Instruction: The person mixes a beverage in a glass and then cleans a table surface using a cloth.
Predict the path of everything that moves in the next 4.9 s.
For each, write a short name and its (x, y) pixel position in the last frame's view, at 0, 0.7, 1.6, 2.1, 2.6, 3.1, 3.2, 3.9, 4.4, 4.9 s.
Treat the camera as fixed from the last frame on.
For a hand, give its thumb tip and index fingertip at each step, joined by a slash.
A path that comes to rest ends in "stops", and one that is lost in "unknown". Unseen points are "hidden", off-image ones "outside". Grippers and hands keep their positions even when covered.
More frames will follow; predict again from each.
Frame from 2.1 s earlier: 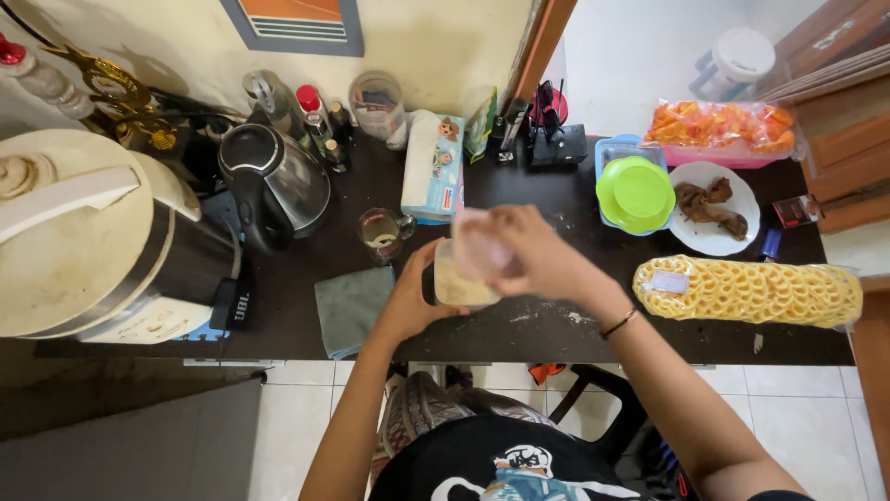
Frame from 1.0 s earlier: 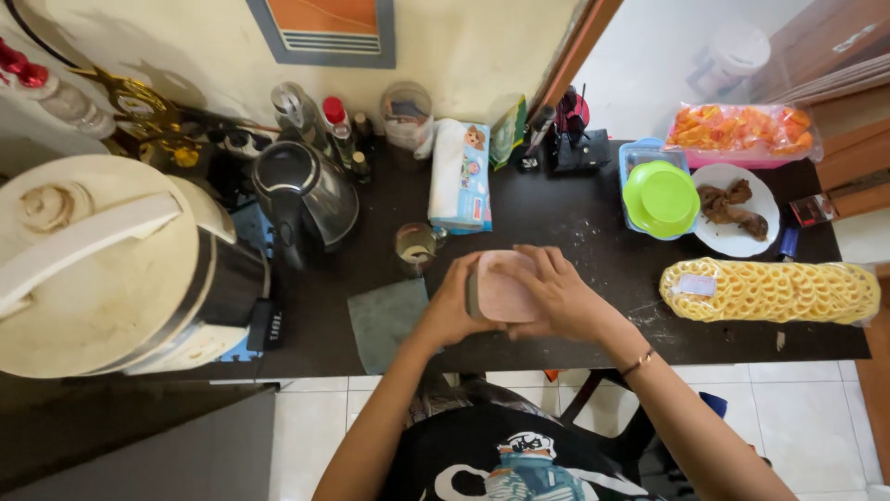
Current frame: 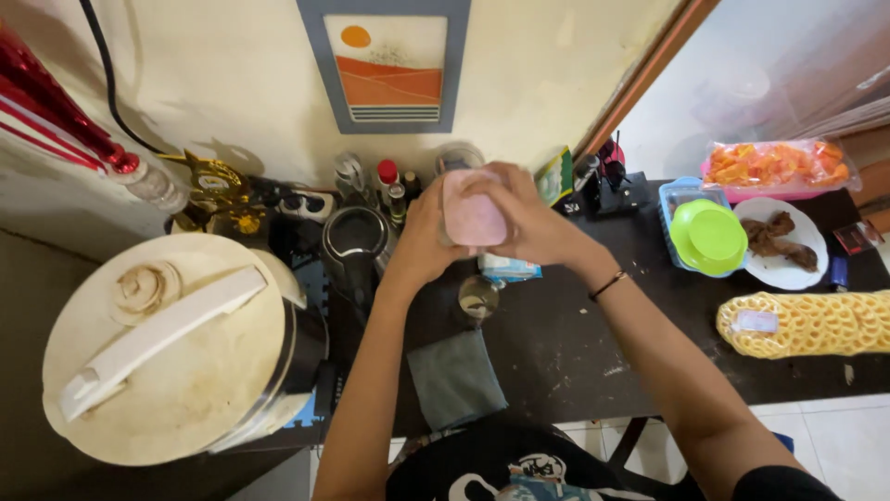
glass mug with spoon: (478, 298) (478, 298) (477, 301) (423, 318) (416, 363) (405, 366) (403, 369) (398, 370) (448, 327) (440, 314)
blue-grey cloth: (456, 379) (456, 379) (457, 386) (522, 349) (506, 322) (567, 334) (585, 331) (449, 357) (630, 336) (503, 349)
left hand: (475, 251)/(449, 174) (450, 237)/(424, 189) (493, 322)/(473, 278) (444, 336)/(412, 298) (442, 379)/(399, 343) (431, 382)/(388, 347) (430, 384)/(387, 349) (422, 385)/(380, 351) (468, 347)/(439, 306) (462, 332)/(432, 295)
right hand: (481, 254)/(467, 194) (467, 247)/(452, 198) (483, 409)/(471, 377) (557, 373)/(529, 352) (498, 354)/(501, 312) (582, 372)/(550, 338) (586, 369)/(570, 325) (468, 392)/(432, 360) (617, 375)/(621, 328) (487, 394)/(484, 334)

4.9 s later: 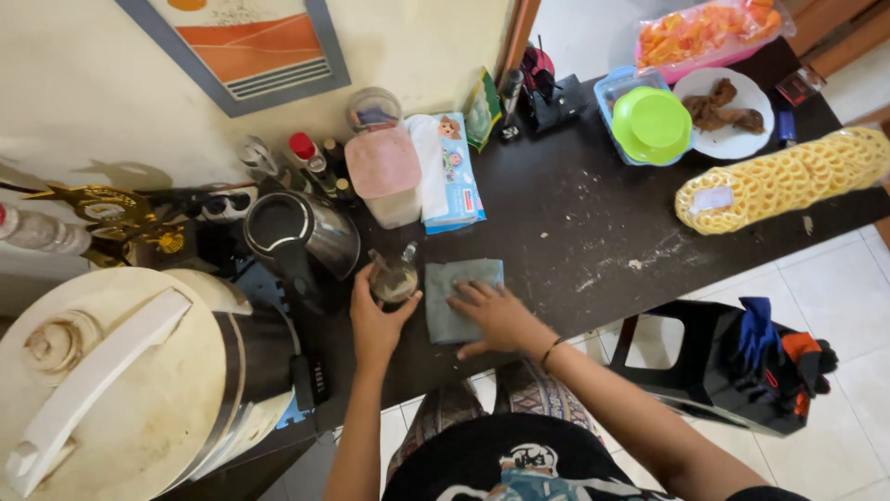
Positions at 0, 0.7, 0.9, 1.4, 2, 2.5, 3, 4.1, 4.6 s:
glass mug with spoon: (392, 283) (396, 295) (397, 291) (397, 286) (383, 322) (369, 364) (395, 314) (408, 259) (414, 259)
blue-grey cloth: (464, 299) (462, 299) (462, 299) (462, 299) (446, 289) (399, 293) (551, 240) (563, 235) (562, 297)
left hand: (418, 294)/(379, 265) (420, 305)/(377, 278) (421, 304)/(380, 274) (421, 298)/(380, 270) (406, 333)/(360, 305) (395, 373)/(341, 353) (419, 327)/(375, 299) (434, 287)/(377, 255) (442, 368)/(389, 355)
right hand: (462, 346)/(446, 289) (463, 200)/(483, 187) (469, 202)/(485, 187) (465, 200)/(481, 193) (462, 328)/(428, 302) (419, 319)/(384, 303) (559, 281)/(536, 244) (550, 268)/(537, 227) (595, 310)/(544, 310)

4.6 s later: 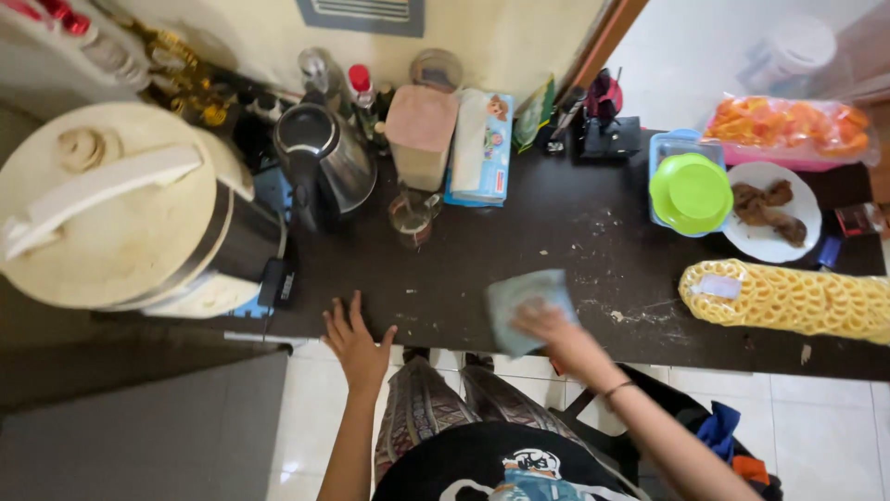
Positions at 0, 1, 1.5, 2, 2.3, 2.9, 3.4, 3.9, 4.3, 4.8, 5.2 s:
blue-grey cloth: (531, 310) (592, 290) (452, 310) (499, 339) (475, 335) (349, 278) (514, 316) (419, 343) (573, 320) (523, 316) (618, 249)
left hand: (396, 328)/(355, 294) (381, 346)/(341, 305) (351, 348)/(342, 309) (343, 340)/(338, 307) (341, 337)/(336, 309) (341, 338)/(331, 323) (338, 334)/(330, 321) (339, 337)/(330, 323) (356, 336)/(350, 313) (473, 321)/(474, 280) (490, 325)/(480, 265)
right hand: (559, 338)/(511, 318) (599, 321)/(571, 289) (442, 335)/(432, 299) (501, 364)/(488, 328) (469, 358)/(465, 325) (355, 302)/(335, 274) (515, 350)/(495, 309) (428, 375)/(405, 339) (548, 344)/(555, 305) (517, 352)/(492, 323) (602, 281)/(589, 242)

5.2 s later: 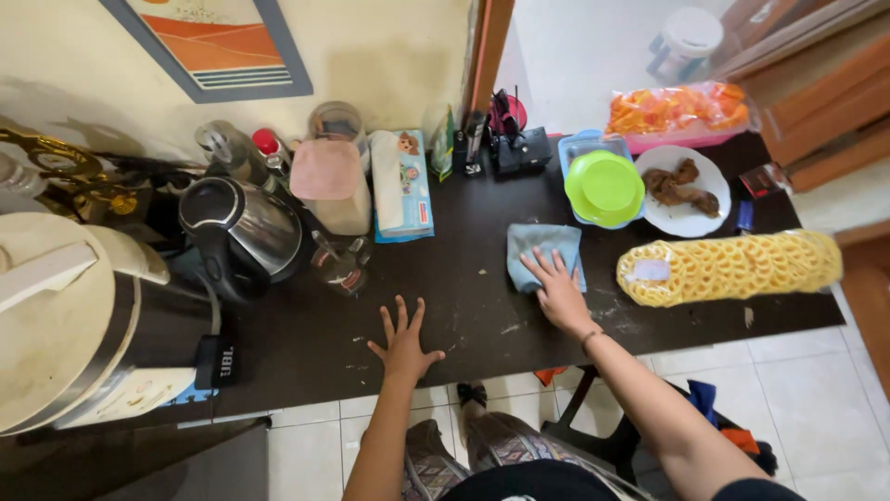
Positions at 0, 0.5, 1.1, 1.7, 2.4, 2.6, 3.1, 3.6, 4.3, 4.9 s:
blue-grey cloth: (545, 257) (481, 229) (537, 242) (552, 299) (450, 306) (438, 297) (424, 309) (426, 310) (396, 331) (301, 319)
left hand: (444, 359)/(422, 300) (443, 359)/(421, 299) (443, 359)/(421, 299) (446, 359)/(422, 300) (360, 275)/(357, 262) (315, 212)/(291, 166) (344, 214)/(320, 129) (345, 207)/(318, 139) (280, 302)/(283, 287) (269, 367)/(262, 342)
right hand: (542, 291)/(521, 256) (478, 262)/(454, 236) (531, 279)/(510, 244) (563, 337)/(529, 308) (444, 337)/(422, 305) (426, 328)/(410, 292) (412, 342)/(397, 304) (416, 342)/(398, 306) (402, 375)/(368, 344) (291, 353)/(267, 320)

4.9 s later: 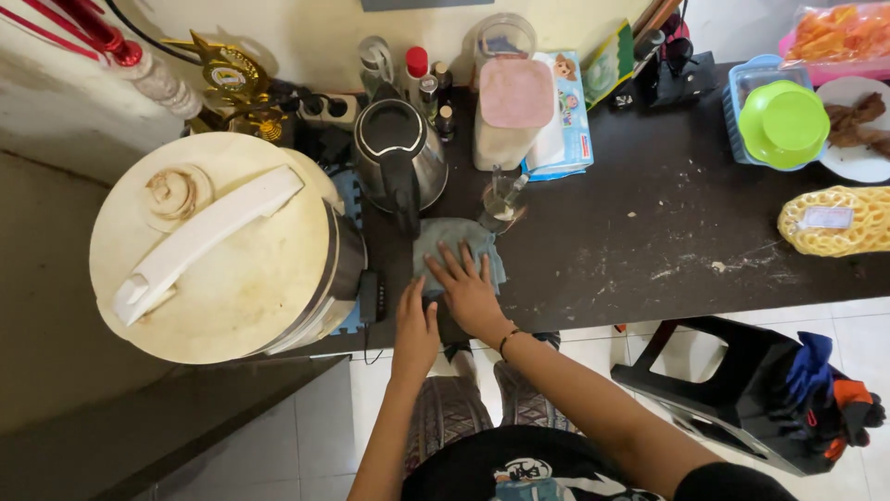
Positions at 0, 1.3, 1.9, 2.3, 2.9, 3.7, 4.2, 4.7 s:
blue-grey cloth: (458, 256) (548, 294) (543, 287) (626, 289) (647, 282) (653, 153) (655, 236) (684, 249)
left hand: (434, 303)/(423, 278) (466, 344)/(446, 272) (466, 344)/(444, 272) (483, 312)/(453, 265) (589, 312)/(547, 264) (606, 326)/(559, 265) (603, 329)/(559, 265) (599, 330)/(559, 270)
right hand: (446, 290)/(427, 256) (567, 332)/(531, 305) (543, 329)/(517, 297) (643, 329)/(613, 305) (664, 314)/(635, 292) (632, 197)/(631, 147) (648, 282)/(632, 251) (667, 300)/(661, 246)

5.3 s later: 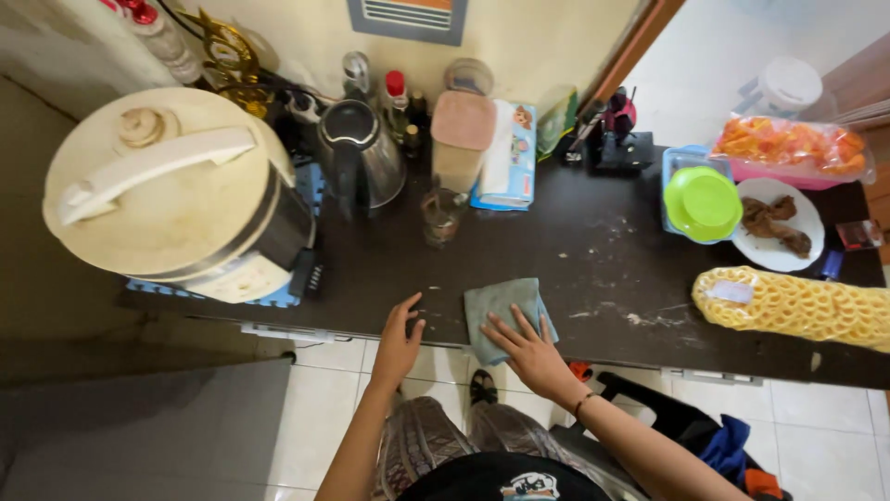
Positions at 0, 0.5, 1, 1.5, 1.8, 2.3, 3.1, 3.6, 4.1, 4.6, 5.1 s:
blue-grey cloth: (508, 319) (371, 274) (445, 307) (471, 300) (390, 306) (565, 302) (576, 229) (562, 250) (594, 226) (570, 239) (547, 231)
left hand: (423, 321)/(417, 294) (342, 317)/(337, 287) (360, 313)/(367, 283) (361, 312)/(360, 276) (335, 315)/(344, 271) (361, 307)/(362, 282) (465, 342)/(432, 280) (468, 340)/(436, 277) (468, 340)/(435, 277) (460, 339)/(432, 279) (424, 322)/(418, 287)
right hand: (508, 361)/(483, 327) (350, 318)/(346, 276) (463, 345)/(427, 316) (458, 331)/(448, 297) (396, 343)/(367, 311) (553, 339)/(545, 296) (564, 265)/(554, 221) (559, 283)/(539, 240) (584, 263)/(575, 216) (565, 269)/(557, 231) (534, 262)/(529, 220)

